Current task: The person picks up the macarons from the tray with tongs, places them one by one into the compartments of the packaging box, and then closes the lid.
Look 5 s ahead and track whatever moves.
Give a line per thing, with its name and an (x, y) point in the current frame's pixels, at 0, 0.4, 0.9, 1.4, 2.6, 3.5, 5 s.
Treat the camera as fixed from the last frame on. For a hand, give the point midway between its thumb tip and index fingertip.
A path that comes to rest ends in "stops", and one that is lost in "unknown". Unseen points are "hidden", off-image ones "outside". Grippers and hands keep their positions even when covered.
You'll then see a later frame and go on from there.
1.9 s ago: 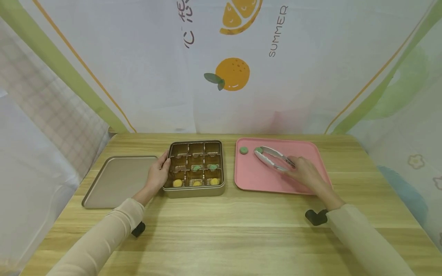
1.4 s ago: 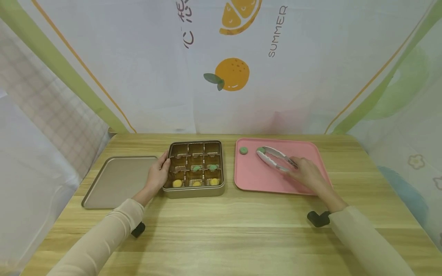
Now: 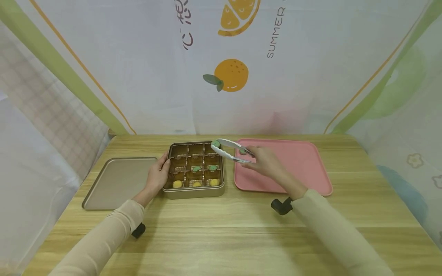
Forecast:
white-tipped metal tongs: (244, 155) (240, 153) (240, 153) (245, 153) (271, 161) (269, 162) (273, 158)
green macaron: (216, 143) (213, 144) (213, 149) (213, 154) stops
right hand: (239, 160) (236, 160) (236, 160) (241, 160) (268, 168) (268, 167) (268, 164)

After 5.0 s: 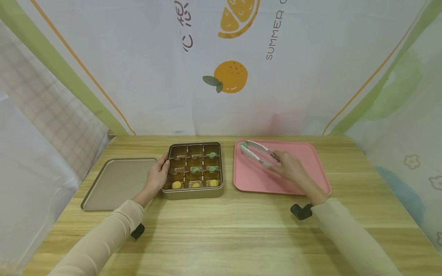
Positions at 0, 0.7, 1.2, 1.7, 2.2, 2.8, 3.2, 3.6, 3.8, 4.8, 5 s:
white-tipped metal tongs: (271, 159) (240, 154) (223, 155) (222, 155) (246, 154) (323, 156) (350, 168) (354, 173) (355, 174) (354, 178) (354, 178)
green macaron: (244, 145) (211, 143) (197, 149) (196, 151) stops
right hand: (267, 164) (235, 158) (221, 159) (219, 158) (241, 157) (316, 159) (343, 173) (350, 176) (350, 178) (321, 158) (280, 163)

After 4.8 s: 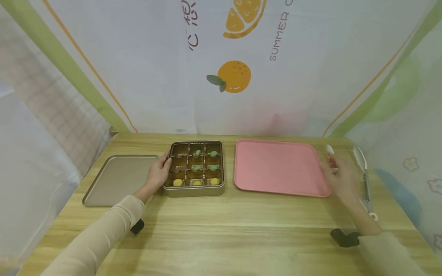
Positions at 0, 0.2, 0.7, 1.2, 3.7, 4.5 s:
square gold tin lid: (123, 180) (123, 180) (123, 180) (123, 180) (118, 175) (168, 142)
left hand: (165, 154) (165, 154) (138, 161) (96, 172) (86, 162) (128, 144)
right hand: (321, 159) (281, 164) (183, 208) (146, 202) (146, 181) (202, 150)

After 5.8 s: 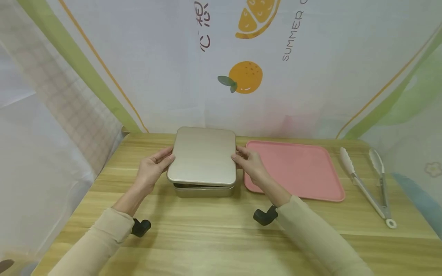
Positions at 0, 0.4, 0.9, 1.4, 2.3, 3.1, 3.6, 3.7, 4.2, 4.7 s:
left hand: (169, 152) (171, 158) (172, 161) stops

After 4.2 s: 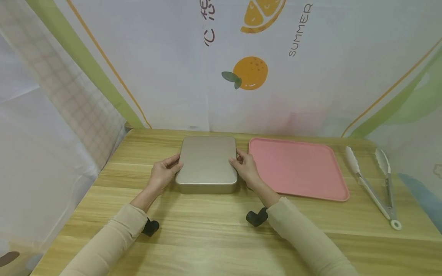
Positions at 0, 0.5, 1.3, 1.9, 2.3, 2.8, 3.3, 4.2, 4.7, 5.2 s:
left hand: (176, 160) (176, 161) (177, 148) (181, 140) stops
right hand: (230, 154) (230, 154) (231, 147) (232, 140) stops

